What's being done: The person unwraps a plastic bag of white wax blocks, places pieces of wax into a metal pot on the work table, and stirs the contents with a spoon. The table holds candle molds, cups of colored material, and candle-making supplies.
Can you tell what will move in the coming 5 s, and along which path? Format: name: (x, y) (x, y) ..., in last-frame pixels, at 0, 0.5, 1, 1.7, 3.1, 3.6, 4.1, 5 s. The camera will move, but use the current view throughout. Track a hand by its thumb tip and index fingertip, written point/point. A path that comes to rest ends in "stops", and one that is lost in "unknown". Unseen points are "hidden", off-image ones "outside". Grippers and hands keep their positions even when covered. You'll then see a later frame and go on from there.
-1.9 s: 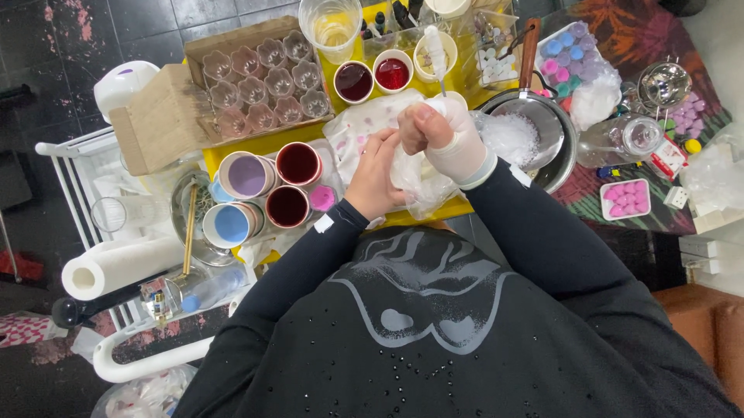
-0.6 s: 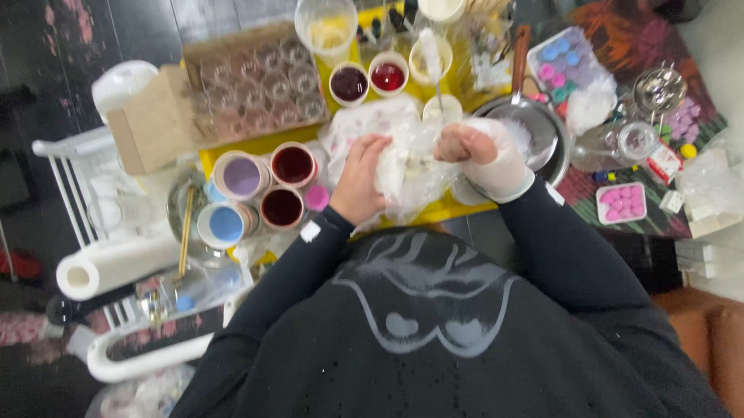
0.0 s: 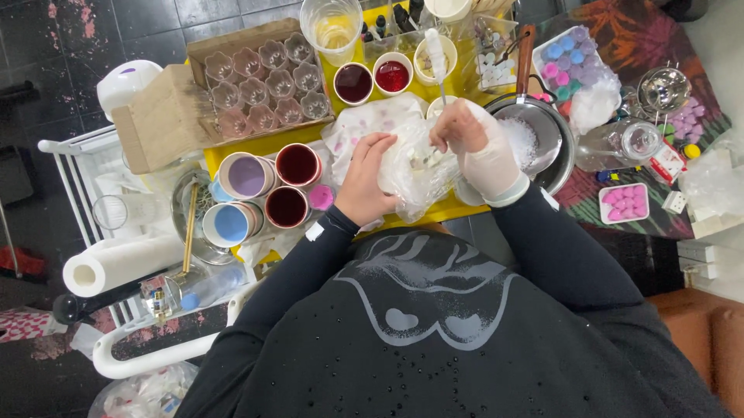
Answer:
clear plastic bag of white wax: (416, 170) (425, 167) (458, 167) (465, 140) (475, 154) stops
long thin metal spoon: (432, 152) (473, 136) (597, 135) (604, 123) (588, 126) (587, 135) (594, 125) (610, 129)
small white wax piece: hidden (437, 153) (549, 147) (578, 147) (557, 140) (551, 139) hidden hidden
left hand: (402, 198)/(393, 138) (400, 198)/(391, 129) (409, 182)/(409, 127) (474, 189)/(433, 169) (553, 151)/(540, 131) (541, 150)/(523, 141) (540, 163)/(512, 149) (532, 144)/(520, 142)
right hand: (466, 104)/(450, 139) (550, 92)/(520, 108) (742, 133)/(678, 124) (672, 107)/(620, 105) (630, 114)/(581, 110) (612, 129)/(579, 121) (680, 102)/(635, 86) (675, 122)/(639, 112)

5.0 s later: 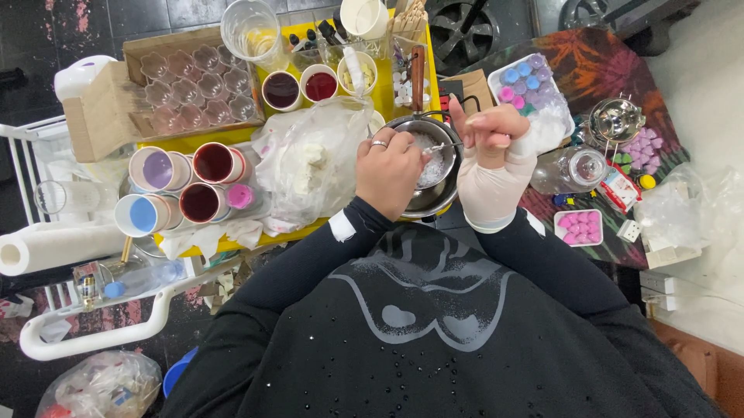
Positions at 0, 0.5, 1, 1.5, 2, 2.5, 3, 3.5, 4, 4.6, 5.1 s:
long thin metal spoon: (446, 145) (443, 150) (445, 150) (448, 147) (447, 141) (446, 146) (452, 141) (463, 145) (467, 140) (468, 142) (473, 138)
left hand: (427, 157)/(415, 154) (427, 160)/(420, 158) (423, 167)/(419, 157) (439, 160)/(437, 147) (432, 162)/(431, 157) (433, 158)/(428, 152) (428, 163)/(425, 160) (416, 178)/(412, 160) (388, 190)/(392, 178) (392, 175)/(408, 179) (392, 161)/(383, 123)
right hand: (495, 141)/(477, 130) (484, 146)/(467, 132) (503, 135)/(472, 107) (476, 148)/(443, 127) (475, 138)/(440, 117) (492, 122)/(455, 103) (516, 112)/(481, 94) (540, 114)/(506, 95) (547, 107)/(516, 88) (542, 112)/(510, 92) (558, 110)/(516, 101)

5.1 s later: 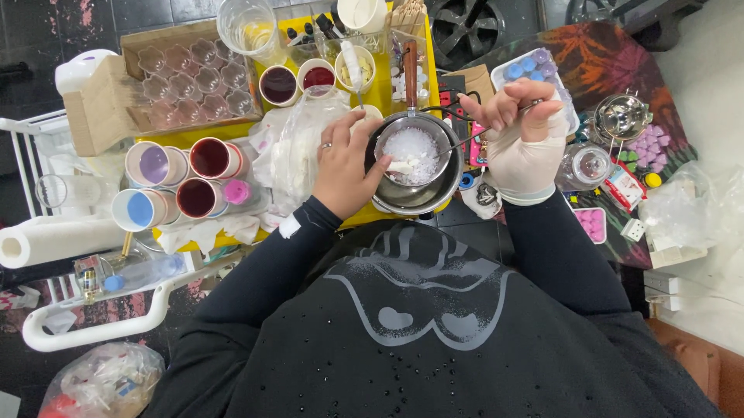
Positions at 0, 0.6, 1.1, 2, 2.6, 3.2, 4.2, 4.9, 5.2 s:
long thin metal spoon: (467, 139) (467, 140) (469, 139) (468, 145) (435, 180) (435, 196) (426, 187) (438, 176) (441, 175)
left hand: (388, 161)/(378, 123) (394, 171)/(372, 105) (385, 175)/(366, 102) (386, 158)/(385, 116) (384, 144)/(375, 115) (386, 143)/(379, 117) (383, 145)/(377, 120) (405, 171)/(408, 120) (402, 166)/(407, 125)
right hand: (555, 111)/(512, 101) (550, 109)/(509, 104) (552, 106)/(513, 96) (562, 111)/(520, 112) (505, 240)/(481, 208) (470, 218)/(479, 211) (459, 200)/(464, 193) (469, 193)/(472, 184) (475, 188)/(479, 186)

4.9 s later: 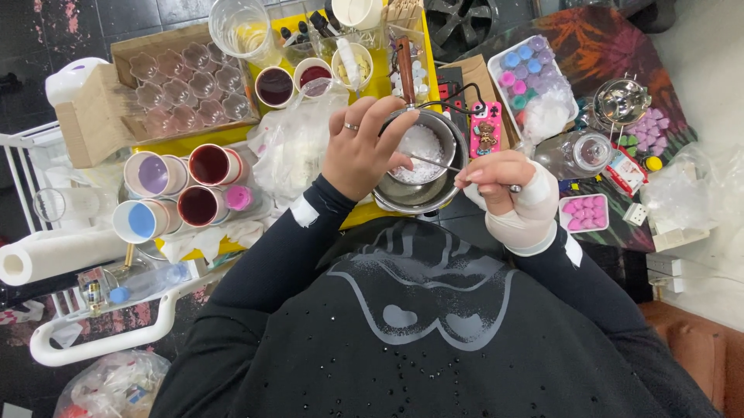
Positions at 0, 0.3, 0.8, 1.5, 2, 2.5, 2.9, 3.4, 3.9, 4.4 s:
clear plastic bag of white wax: (293, 151) (293, 151) (293, 151) (293, 151) (293, 151) (293, 151) (293, 151) (293, 151) (280, 163) (288, 171)
long thin metal spoon: (446, 167) (450, 166) (455, 159) (467, 146) (469, 150) (466, 159) (470, 158) (507, 127) (342, 155) (338, 178)
left hand: (410, 164)/(413, 111) (407, 158)/(412, 117) (417, 171)/(395, 116) (335, 189)/(330, 100) (396, 180)/(376, 137) (370, 181)/(358, 160) (337, 197)/(319, 182) (340, 213)/(313, 169) (333, 234)/(326, 202) (305, 231)/(313, 235)
right hand: (479, 184)/(482, 175) (485, 178)/(489, 177) (488, 172)/(489, 168) (522, 136)/(522, 119) (507, 148)/(504, 136) (516, 155)/(517, 139) (535, 158)/(525, 148) (635, 114)/(591, 112) (405, 148)/(399, 134) (349, 172)/(354, 166)

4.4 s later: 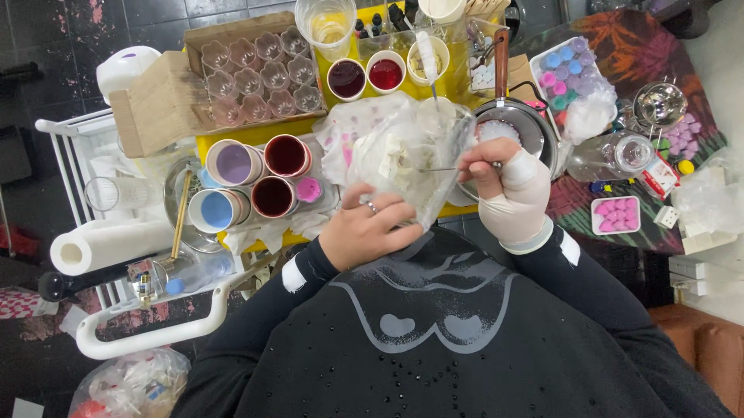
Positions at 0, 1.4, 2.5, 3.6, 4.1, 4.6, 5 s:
clear plastic bag of white wax: (403, 160) (376, 154) (398, 172) (398, 172) (398, 172) (386, 159) (391, 160)
long thin metal spoon: (451, 170) (437, 202) (450, 220) (439, 182) (428, 157) (422, 154) (426, 151)
left hand: (402, 222)/(412, 226) (409, 165)/(410, 145) (501, 155)/(495, 124) (392, 193)/(382, 163) (352, 179)/(339, 132) (401, 187)/(349, 121) (378, 177)/(346, 116)
right hand: (467, 163)/(466, 158) (453, 210)/(451, 204) (460, 233)/(459, 225) (460, 200)/(461, 194) (451, 169)/(448, 161) (439, 166)/(442, 161) (452, 168)/(451, 163)

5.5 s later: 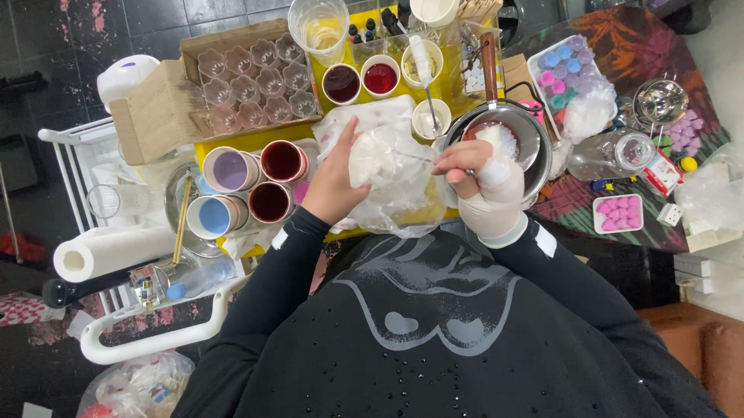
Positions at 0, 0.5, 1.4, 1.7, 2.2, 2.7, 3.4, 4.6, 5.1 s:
long thin metal spoon: (423, 160) (417, 159) (414, 147) (405, 144) (401, 143) hidden hidden (401, 167) hidden
left hand: (368, 184)/(350, 114) (342, 171)/(338, 126) (382, 139)/(384, 134) (378, 138)/(381, 130) (377, 139)/(380, 130) (377, 139)/(380, 127) (376, 141)/(375, 141) (378, 137)/(377, 136) (411, 186)/(409, 181)
right hand: (446, 171)/(449, 166) (449, 162)/(445, 155) (414, 144)/(422, 143) (401, 134)/(409, 139) (395, 135)/(403, 140) (406, 126)/(410, 154) (410, 128)/(410, 156) (449, 159)/(445, 185) (466, 192)/(451, 213)

